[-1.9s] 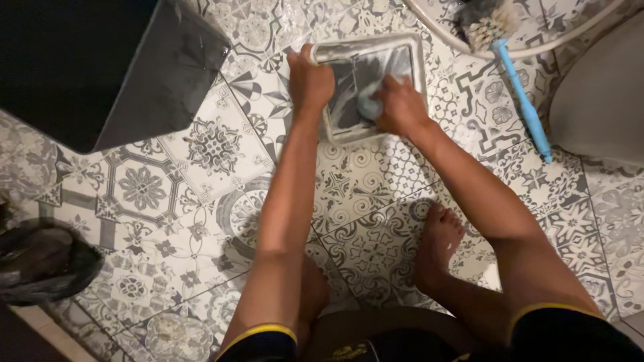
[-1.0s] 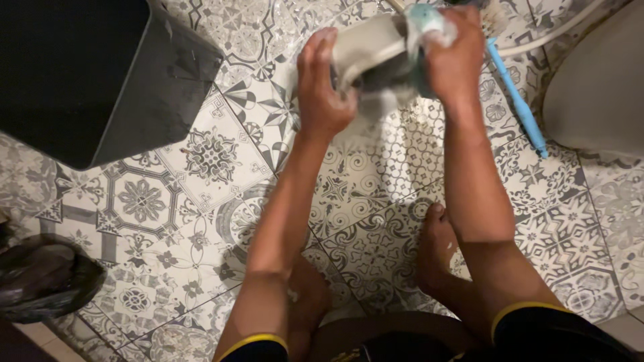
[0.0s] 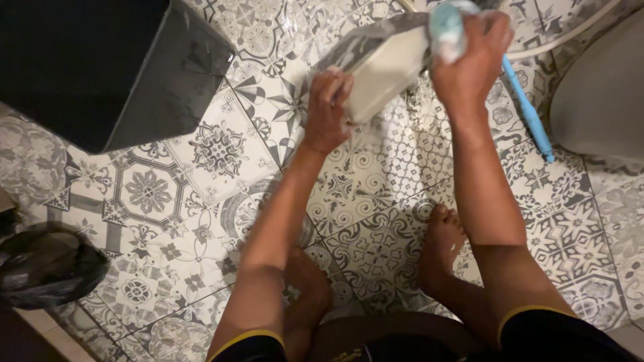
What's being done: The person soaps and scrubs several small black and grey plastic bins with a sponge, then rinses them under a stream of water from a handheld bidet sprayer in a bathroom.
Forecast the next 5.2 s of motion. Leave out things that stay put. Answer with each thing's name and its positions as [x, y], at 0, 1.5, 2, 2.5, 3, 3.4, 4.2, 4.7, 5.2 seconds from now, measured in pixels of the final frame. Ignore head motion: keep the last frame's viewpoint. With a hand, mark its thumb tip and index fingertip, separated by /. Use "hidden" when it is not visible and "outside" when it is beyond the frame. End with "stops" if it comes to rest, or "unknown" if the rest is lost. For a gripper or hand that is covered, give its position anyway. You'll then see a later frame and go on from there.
grey bin lid with pale rim: [380, 62] [485, 114] stops
soapy blue-green sponge: [448, 30] [363, 95] [437, 72] [393, 30] outside [347, 14] outside [301, 16] [353, 68]
dark grey plastic bin: [116, 68] [136, 93] [321, 46] [320, 52] [330, 32] [322, 18] [335, 11] outside [330, 14]
left hand: [365, 115]/[351, 81] [182, 62]/[178, 52] [241, 46]/[234, 53] [253, 70]/[283, 54] [307, 74]/[296, 58] [283, 62]/[274, 47] [291, 67]/[276, 54] [316, 82]/[312, 69] [313, 123]/[315, 110]
right hand: [439, 47]/[457, 23] [368, 101]/[370, 78] [437, 74]/[449, 63] [388, 43]/outside [362, 6]/outside [353, 18]/outside outside outside [332, 76]/[338, 45]

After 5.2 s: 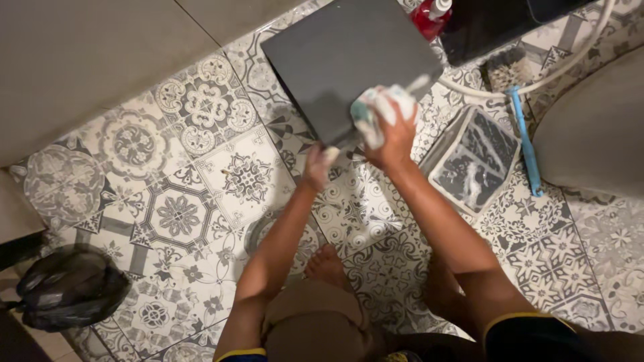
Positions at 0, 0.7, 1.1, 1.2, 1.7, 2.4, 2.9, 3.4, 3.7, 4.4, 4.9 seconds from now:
soapy blue-green sponge: [380, 113] [383, 69] [388, 52] [342, 110] [414, 45] [413, 39] [352, 81] [411, 23] [393, 16] [389, 17] [398, 18]
dark grey plastic bin: [350, 65] [339, 72] [340, 70] [343, 73] [344, 79] [342, 78] stops
left hand: [332, 154]/[334, 143] [312, 125]/[304, 120] [317, 129]/[309, 121] [315, 130]/[311, 119] [312, 125]/[314, 121] [309, 125]/[306, 119] [309, 124]/[309, 121] [310, 129]/[309, 124] [310, 125]/[306, 120] [298, 93]/[264, 64] [299, 96]/[267, 69]
right hand: [362, 118]/[369, 95] [367, 82]/[372, 62] [372, 61]/[379, 43] [345, 104]/[345, 85] [400, 52]/[408, 35] [391, 67]/[404, 49] [369, 64]/[376, 50] [384, 23]/[389, 18] [369, 29]/[371, 15] [372, 27]/[377, 9] [388, 38]/[390, 12]

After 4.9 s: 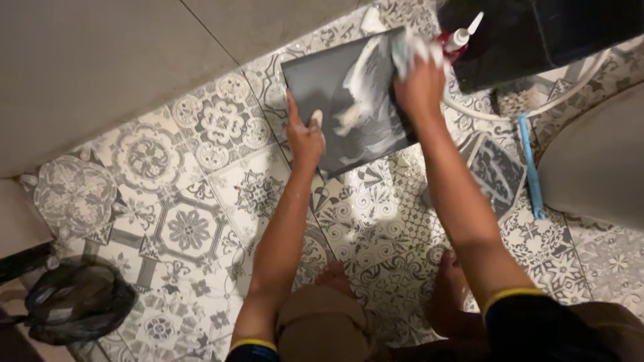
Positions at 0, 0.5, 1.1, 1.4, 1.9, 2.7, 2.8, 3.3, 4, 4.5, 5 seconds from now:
soapy blue-green sponge: [417, 52] [413, 83] [319, 97] [315, 106] [381, 132] [476, 95] [457, 102] [418, 112] [445, 95] [435, 45] [437, 56]
dark grey plastic bin: [356, 101] [356, 100] [371, 103] [368, 103] [371, 105] [376, 103] [371, 105] [377, 96] [364, 93] stops
left hand: [316, 121]/[286, 93] [317, 118]/[287, 91] [322, 120]/[300, 105] [307, 116]/[301, 112] [292, 101]/[297, 100] [357, 175]/[342, 161] [354, 166]/[345, 155] [342, 143]/[324, 129] [321, 130]/[298, 116] [321, 131]/[305, 117] [326, 121]/[311, 110]
right hand: [406, 70]/[409, 46] [394, 79]/[400, 63] [324, 97]/[322, 82] [324, 109]/[321, 93] [363, 166]/[360, 153] [461, 105]/[467, 82] [433, 118]/[437, 104] [418, 106]/[423, 99] [426, 69]/[438, 48] [419, 72]/[425, 52] [417, 76]/[420, 64]

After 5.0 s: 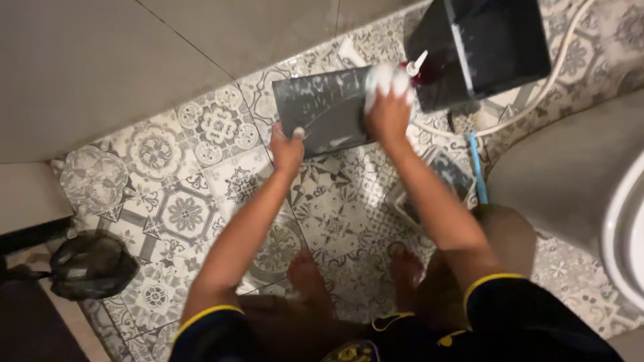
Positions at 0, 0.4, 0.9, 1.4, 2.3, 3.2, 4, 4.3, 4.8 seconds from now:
soapy blue-green sponge: [387, 84] [380, 90] [377, 85] [357, 81] [343, 132] [330, 97] [384, 115] [356, 149] [392, 138]
dark grey plastic bin: [332, 111] [338, 109] [336, 106] [347, 104] [356, 94] [364, 111] [353, 132] stops
left hand: [299, 130]/[288, 120] [310, 123]/[286, 130] [306, 128]/[294, 129] [313, 135]/[312, 132] [307, 121]/[315, 120] [326, 140]/[307, 123] [330, 150]/[329, 146] [315, 147]/[316, 147] [312, 157]/[313, 150]
right hand: [371, 99]/[374, 90] [372, 102]/[375, 96] [369, 107]/[371, 96] [349, 110]/[351, 98] [352, 141]/[353, 129] [321, 121]/[318, 105] [375, 131]/[374, 114] [345, 163]/[345, 149] [370, 158]/[379, 148]

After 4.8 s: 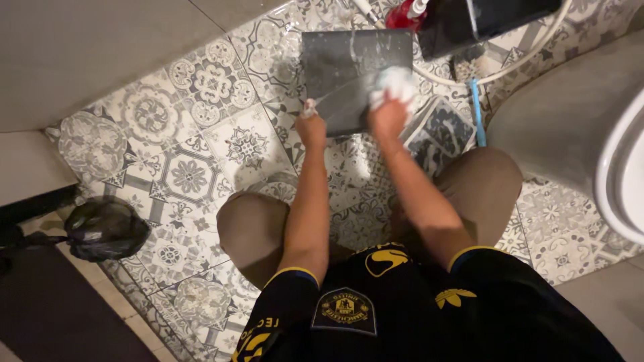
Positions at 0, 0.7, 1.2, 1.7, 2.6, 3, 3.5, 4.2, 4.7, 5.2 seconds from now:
soapy blue-green sponge: [392, 86] [380, 72] [379, 77] [398, 63] [368, 18] [313, 36] [339, 98] [423, 53] [422, 55] [360, 70]
dark grey plastic bin: [356, 80] [342, 65] [344, 63] [344, 60] [342, 72] [355, 67] [349, 66] [346, 73] [346, 70] [327, 78]
left hand: [311, 112]/[311, 105] [318, 94]/[307, 100] [319, 92]/[302, 101] [323, 87]/[309, 103] [307, 101]/[309, 105] [308, 106]/[307, 105] [303, 101]/[303, 103] [297, 105]/[297, 104] [287, 116]/[289, 119] [295, 83]/[292, 69]
right hand: [370, 110]/[379, 98] [358, 90]/[362, 80] [371, 93]/[376, 77] [383, 64]/[394, 44] [353, 53]/[352, 36] [317, 67]/[310, 51] [352, 104]/[344, 90] [435, 45]/[427, 35] [421, 51]/[417, 40] [344, 93]/[352, 71]

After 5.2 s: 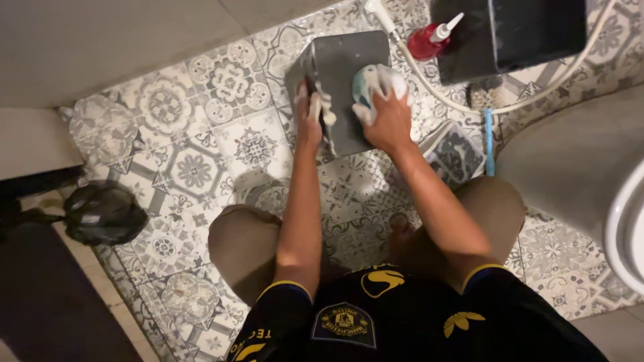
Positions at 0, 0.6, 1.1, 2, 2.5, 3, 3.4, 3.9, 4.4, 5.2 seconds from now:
soapy blue-green sponge: [378, 88] [351, 75] [379, 28] [373, 27] [344, 15] [369, 9] [390, 14] [390, 48] [357, 27] [398, 27]
dark grey plastic bin: [344, 93] [338, 75] [341, 75] [339, 74] [345, 83] [351, 81] [361, 74] [349, 87] [356, 91] [361, 89]
left hand: [313, 93]/[310, 79] [322, 97]/[302, 65] [319, 98]/[295, 65] [323, 97]/[300, 65] [323, 85]/[301, 70] [331, 89]/[306, 68] [336, 71]/[321, 53] [326, 95]/[300, 84] [319, 90]/[311, 87] [323, 86]/[311, 62]
right hand: [360, 109]/[371, 89] [345, 106]/[341, 89] [364, 57]/[369, 39] [364, 62]/[365, 40] [335, 51]/[340, 30] [335, 52]/[330, 28] [374, 25]/[376, 7] [373, 69]/[380, 52] [342, 59]/[344, 39] [386, 46]/[387, 26]

